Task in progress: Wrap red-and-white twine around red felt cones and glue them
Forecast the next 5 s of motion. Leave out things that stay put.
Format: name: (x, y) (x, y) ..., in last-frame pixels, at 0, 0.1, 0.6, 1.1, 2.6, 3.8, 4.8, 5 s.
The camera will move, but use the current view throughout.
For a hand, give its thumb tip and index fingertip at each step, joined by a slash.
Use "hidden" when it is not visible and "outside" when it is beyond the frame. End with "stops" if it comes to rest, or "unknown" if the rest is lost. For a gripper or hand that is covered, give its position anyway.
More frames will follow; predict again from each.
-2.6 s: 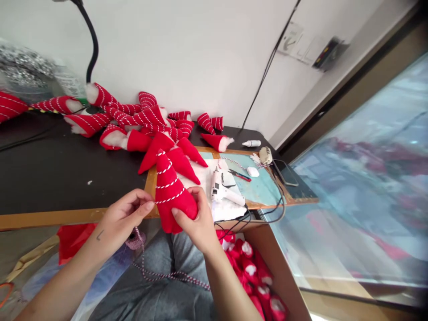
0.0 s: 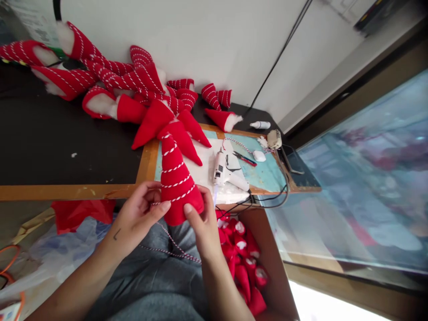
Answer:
twine-wrapped red felt cone: (177, 183) (182, 186) (176, 190) (179, 184) (186, 188) (206, 200) (195, 230) (192, 232)
red-and-white twine strand: (171, 239) (174, 241) (178, 244) (179, 241) (188, 242) hidden (174, 252) (173, 253)
left hand: (171, 198)/(165, 188) (171, 198)/(167, 191) (172, 202)/(165, 197) (175, 202)/(166, 205) (169, 193)/(169, 205) unknown
right hand: (184, 205)/(191, 190) (200, 194)/(189, 189) (187, 207)/(192, 195) (198, 194)/(195, 188) (193, 204)/(199, 185) (199, 217)/(202, 198) (191, 238)/(186, 210) (186, 230)/(184, 213)

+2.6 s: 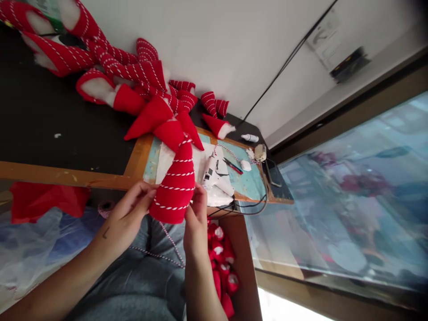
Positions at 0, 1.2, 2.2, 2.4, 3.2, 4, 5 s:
twine-wrapped red felt cone: (177, 185) (194, 199) (181, 225) (178, 227) (178, 240) (171, 217) (183, 220)
red-and-white twine strand: (170, 239) hidden (149, 249) (148, 250) (148, 256) (145, 258) (151, 253)
right hand: (181, 201)/(189, 184) (186, 214)/(190, 197) (176, 232)/(174, 206) (173, 224)/(171, 209) (188, 240)/(170, 229) (162, 233)/(175, 202) (165, 231)/(188, 200)

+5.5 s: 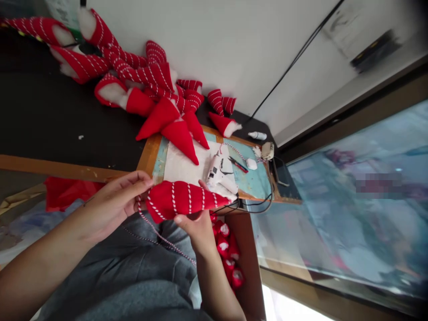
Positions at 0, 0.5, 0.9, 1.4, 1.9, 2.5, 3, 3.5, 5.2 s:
twine-wrapped red felt cone: (182, 199) (167, 159) (171, 151) (170, 157) (171, 164) stops
red-and-white twine strand: (157, 234) (167, 192) (164, 185) (157, 187) (142, 187) (141, 177) (143, 175) (142, 178) (118, 189)
red and black thread snips: (239, 165) (239, 165) (236, 162) (253, 151) (156, 187) (173, 188) (146, 201) (147, 189) (237, 159)
left hand: (157, 183)/(148, 186) (149, 139)/(145, 137) (157, 142)/(146, 149) (154, 153)/(145, 163) (155, 170)/(144, 176) (143, 178)/(141, 174) (142, 175)/(143, 176) (142, 176)/(141, 178) (110, 141)/(111, 133)
right hand: (174, 216)/(197, 181) (242, 168)/(235, 160) (238, 167)/(236, 163) (251, 158)/(244, 159) (161, 185)/(154, 179) (168, 190)/(167, 170) (150, 193)/(131, 208) (145, 187)/(135, 192) (239, 161)/(238, 160)

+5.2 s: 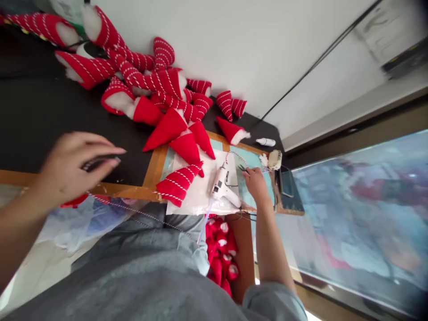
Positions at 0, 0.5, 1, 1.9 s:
twine-wrapped red felt cone: (178, 184) (178, 184) (178, 184) (185, 196)
red-and-white twine strand: (127, 208) (136, 218) (141, 222) (165, 230)
left hand: (119, 159)/(120, 150) (98, 201)/(103, 208) (117, 214)/(110, 214) (198, 176)/(202, 175)
right hand: (245, 172)/(244, 169) (199, 223)/(192, 219) (173, 210)/(182, 201) (202, 178)/(199, 180)

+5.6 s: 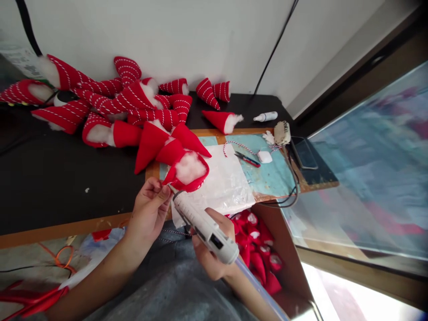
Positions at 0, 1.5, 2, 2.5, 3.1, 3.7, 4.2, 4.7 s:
twine-wrapped red felt cone: (187, 171) (169, 171) (176, 186) stops
white hot glue gun: (205, 228) (251, 209) (240, 229) (213, 244) (206, 237) (200, 233) (203, 234) (199, 235)
left hand: (171, 186)/(157, 190) (160, 157)/(142, 152) (161, 210)/(163, 206) (157, 206)/(156, 202) (164, 205)/(164, 205) (163, 204)/(161, 205) (162, 202)/(164, 202) (162, 202)/(159, 204)
right hand: (193, 235)/(195, 245) (233, 215)/(226, 211) (221, 237)/(216, 237) (194, 255)/(193, 257) (195, 251)/(192, 252) (190, 245)/(191, 248) (192, 247)/(194, 252) (190, 248)/(190, 250)

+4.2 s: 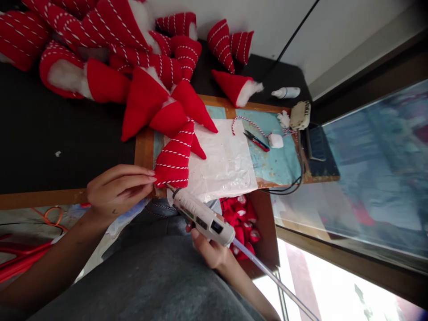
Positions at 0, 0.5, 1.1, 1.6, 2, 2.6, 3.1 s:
twine-wrapped red felt cone: (175, 160) (174, 161) (173, 163) (162, 153) (151, 144) (157, 152) (133, 167)
white hot glue gun: (203, 218) (198, 219) (204, 223) (239, 149) (234, 138) (241, 143) (241, 143)
left hand: (157, 179)/(159, 180) (156, 179)/(153, 182) (145, 181)/(150, 183) unknown
right hand: (190, 232)/(191, 236) (187, 233)/(187, 234) (195, 233)/(193, 236) (248, 164)/(243, 154) (237, 151)/(241, 141) (143, 145)/(141, 111) (161, 127)/(143, 97)

